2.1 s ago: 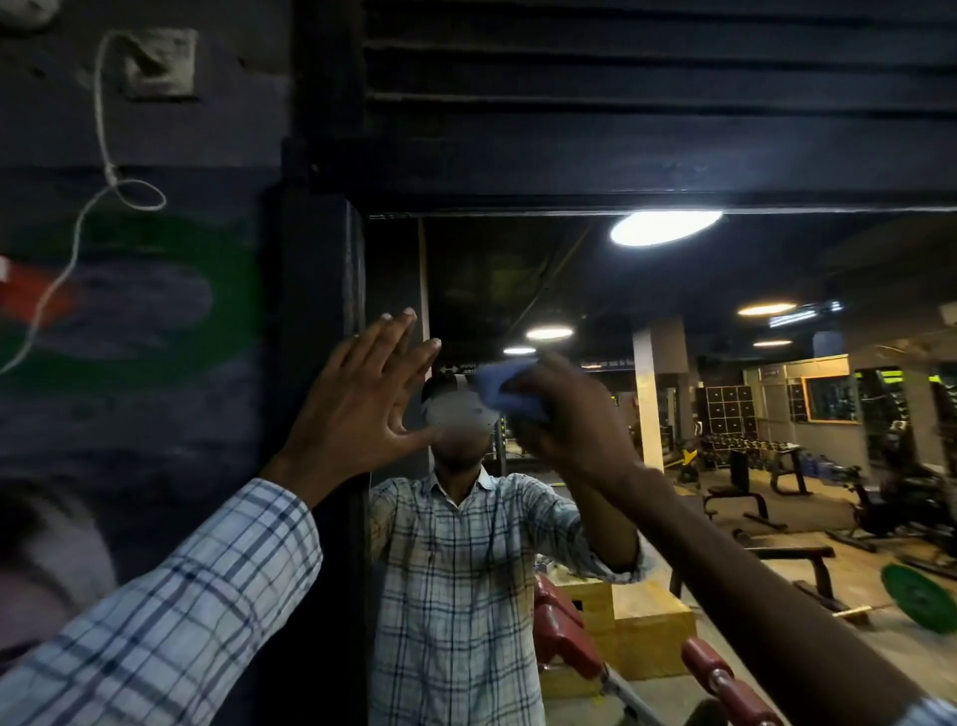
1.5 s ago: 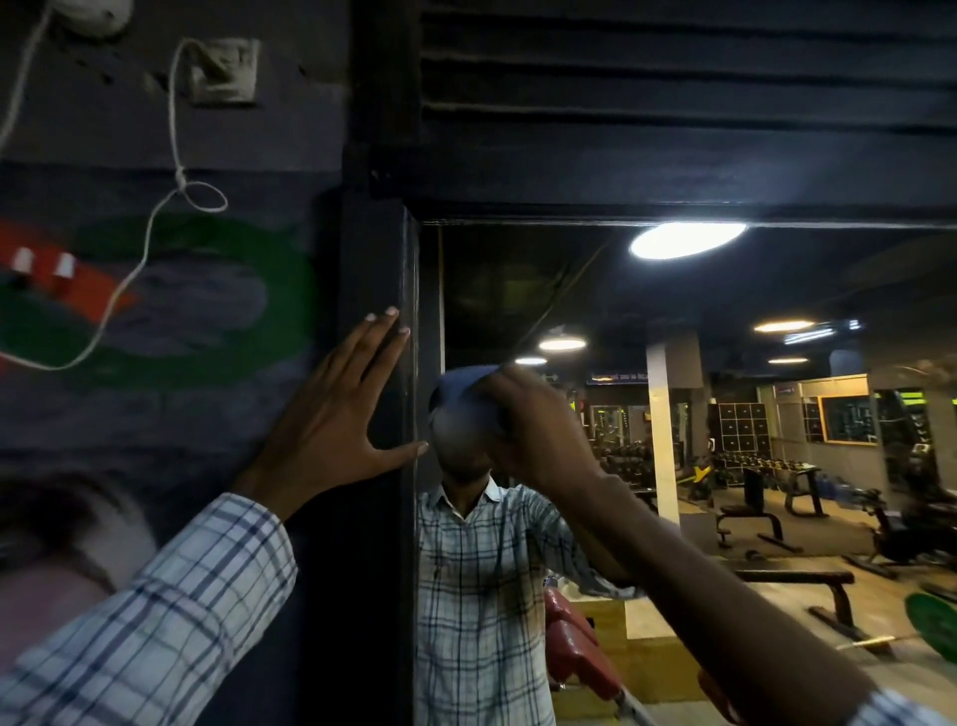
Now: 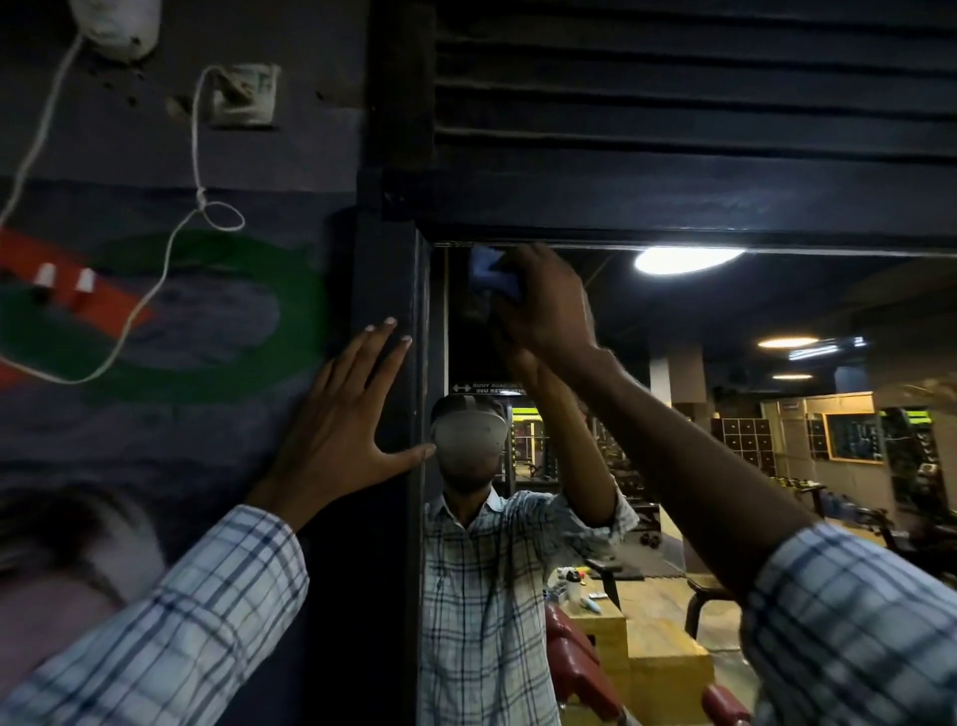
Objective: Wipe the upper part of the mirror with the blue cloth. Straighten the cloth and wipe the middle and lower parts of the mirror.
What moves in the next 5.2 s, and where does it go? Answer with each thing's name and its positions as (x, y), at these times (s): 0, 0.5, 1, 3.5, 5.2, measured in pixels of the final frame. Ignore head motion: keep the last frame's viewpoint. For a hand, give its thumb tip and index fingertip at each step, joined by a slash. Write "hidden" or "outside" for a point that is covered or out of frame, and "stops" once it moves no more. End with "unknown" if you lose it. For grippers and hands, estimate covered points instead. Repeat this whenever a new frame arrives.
blue cloth: (493, 274) (438, 381) (483, 431) outside hidden
left hand: (438, 445)/(402, 333) (403, 465)/(378, 356) (398, 468)/(376, 378) outside unknown
right hand: (491, 294)/(502, 272) (445, 412)/(436, 381) (469, 462)/(480, 432) outside unknown

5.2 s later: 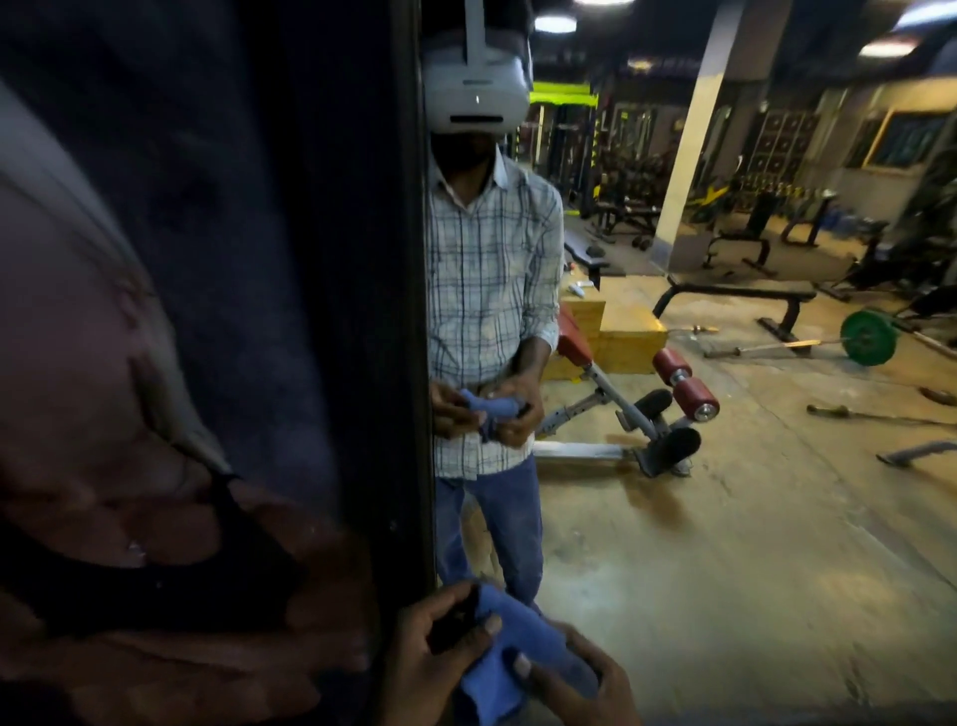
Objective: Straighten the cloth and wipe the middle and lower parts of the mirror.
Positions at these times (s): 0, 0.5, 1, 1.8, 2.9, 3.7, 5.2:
blue cloth: hidden hidden hidden outside (592, 151) (783, 154) outside

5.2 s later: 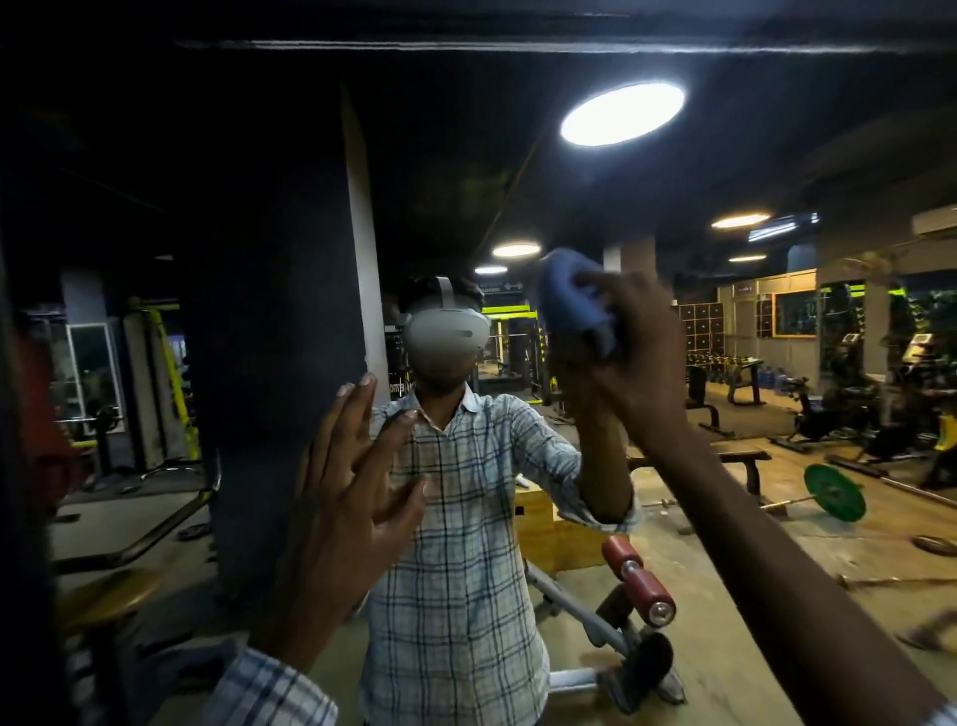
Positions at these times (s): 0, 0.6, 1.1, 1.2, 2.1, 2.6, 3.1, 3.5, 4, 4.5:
blue cloth: (574, 302) (569, 443) (663, 375) (563, 398) (746, 290) (715, 488) (884, 355) (888, 214) (851, 335) (901, 407)
left hand: (427, 476)/(406, 408) (482, 471)/(468, 401) (522, 486)/(505, 408) (529, 487)/(509, 407) (634, 449)/(621, 376) (645, 449)/(627, 380) (693, 456)/(676, 389) (730, 450)/(714, 389) (782, 439)/(782, 378) (814, 441)/(797, 377)
right hand: (570, 325)/(585, 277) (573, 484)/(563, 431) (637, 398)/(662, 357) (572, 430)/(564, 375) (733, 320)/(747, 266) (731, 532)/(709, 482) (867, 377)/(893, 340) (869, 248)/(896, 201) (865, 359)/(851, 314) (895, 440)/(906, 387)

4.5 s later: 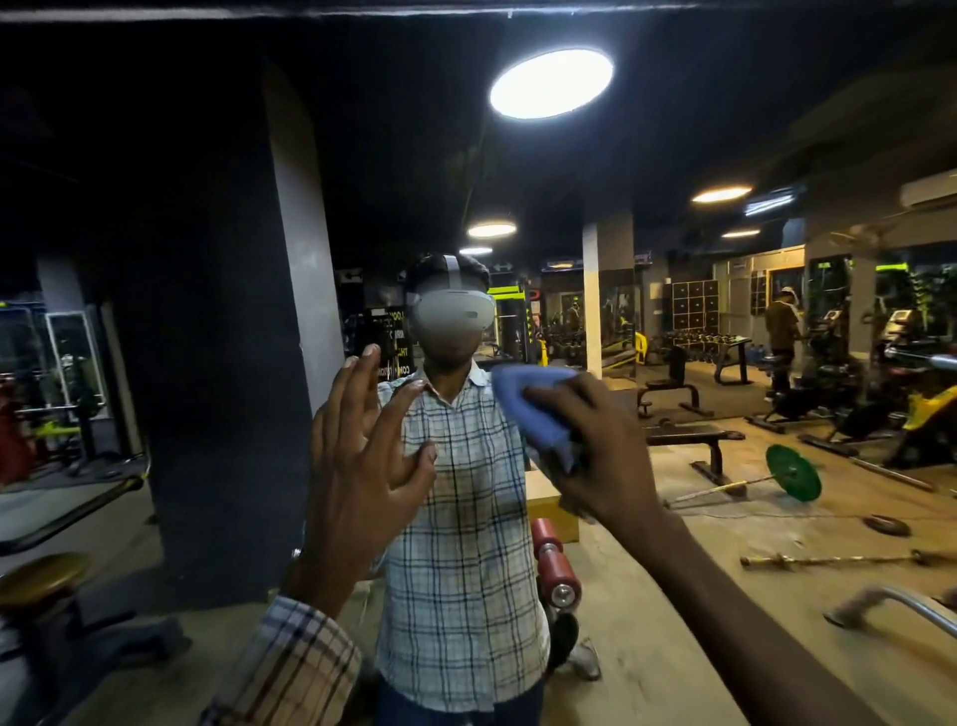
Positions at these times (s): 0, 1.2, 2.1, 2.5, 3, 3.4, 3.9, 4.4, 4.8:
blue cloth: (534, 407) (619, 218) (685, 416) (664, 441) (675, 364) (739, 253) (787, 399) (869, 414) (900, 286)
left hand: (428, 445)/(411, 378) (495, 440)/(487, 379) (582, 438)/(560, 375) (583, 440)/(566, 374) (597, 440)/(566, 374) (629, 426)/(604, 365) (678, 417)/(657, 363) (742, 437)/(726, 383) (758, 429)/(729, 379)
right hand: (534, 442)/(531, 387) (616, 248)/(626, 197) (677, 445)/(680, 401) (650, 477)/(658, 426) (671, 395)/(679, 337) (742, 283)/(755, 226) (784, 427)/(787, 381) (865, 441)/(883, 397) (881, 314)/(921, 268)

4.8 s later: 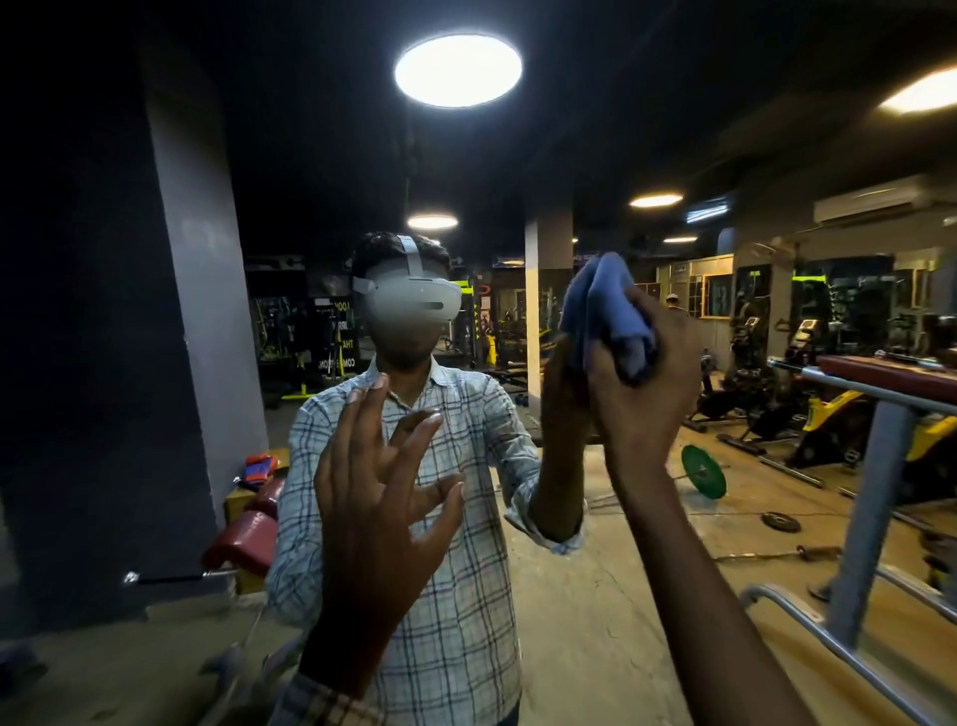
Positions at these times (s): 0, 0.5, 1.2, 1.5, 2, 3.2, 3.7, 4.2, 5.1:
blue cloth: (613, 313) (546, 309) (642, 469) (662, 477) (668, 476) (747, 313) (851, 410) (884, 289) outside
left hand: (455, 478)/(425, 417) (501, 462)/(474, 402) (589, 483)/(573, 420) (609, 488)/(586, 419) (614, 489)/(590, 416) (700, 465)/(666, 401) (749, 459)/(723, 400) (808, 445)/(787, 387) (887, 427)/(885, 368)
right hand: (595, 344)/(632, 294) (563, 340)/(561, 277) (645, 504)/(641, 442) (653, 509)/(654, 454) (657, 511)/(660, 456) (751, 350)/(761, 291) (852, 434)/(861, 387) (872, 327)/(894, 272) outside

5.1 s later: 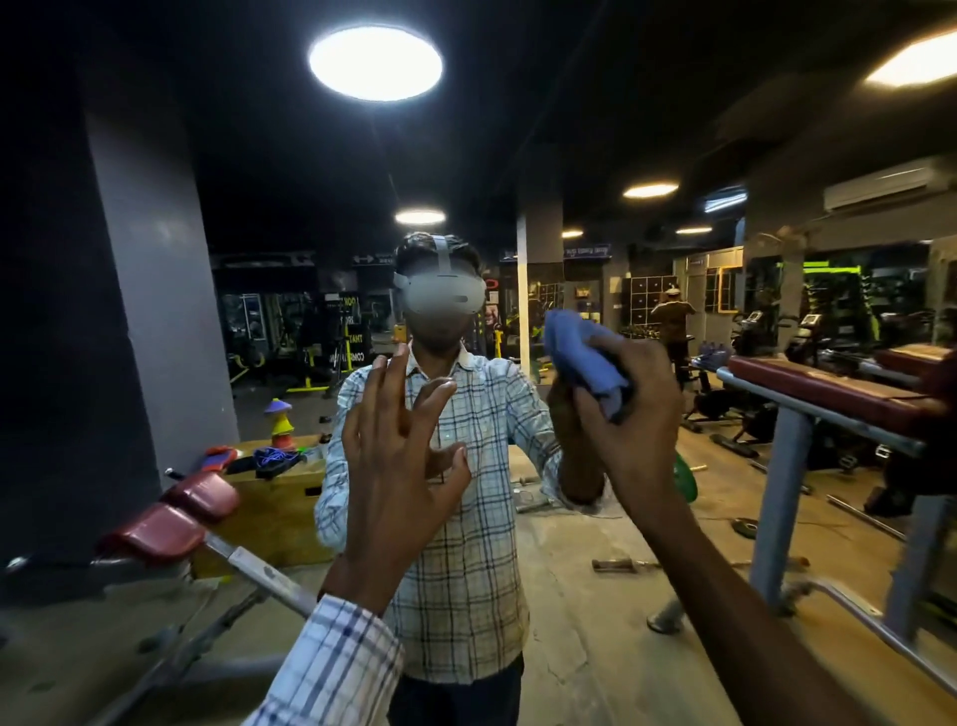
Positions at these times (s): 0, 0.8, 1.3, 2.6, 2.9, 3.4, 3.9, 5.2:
blue cloth: (585, 358) (622, 286) (602, 455) (617, 446) (621, 400) (780, 318) (774, 366) outside
left hand: (459, 447)/(445, 384) (498, 442)/(480, 373) (562, 445)/(551, 380) (568, 444)/(559, 379) (575, 447)/(563, 377) (628, 436)/(619, 375) (719, 431)/(702, 375) (921, 381)/(899, 332)
right hand: (582, 381)/(599, 343) (620, 320)/(636, 275) (610, 490)/(600, 443) (612, 468)/(623, 433) (622, 422)/(616, 387) (780, 333)/(795, 301) (777, 390)/(773, 354) outside

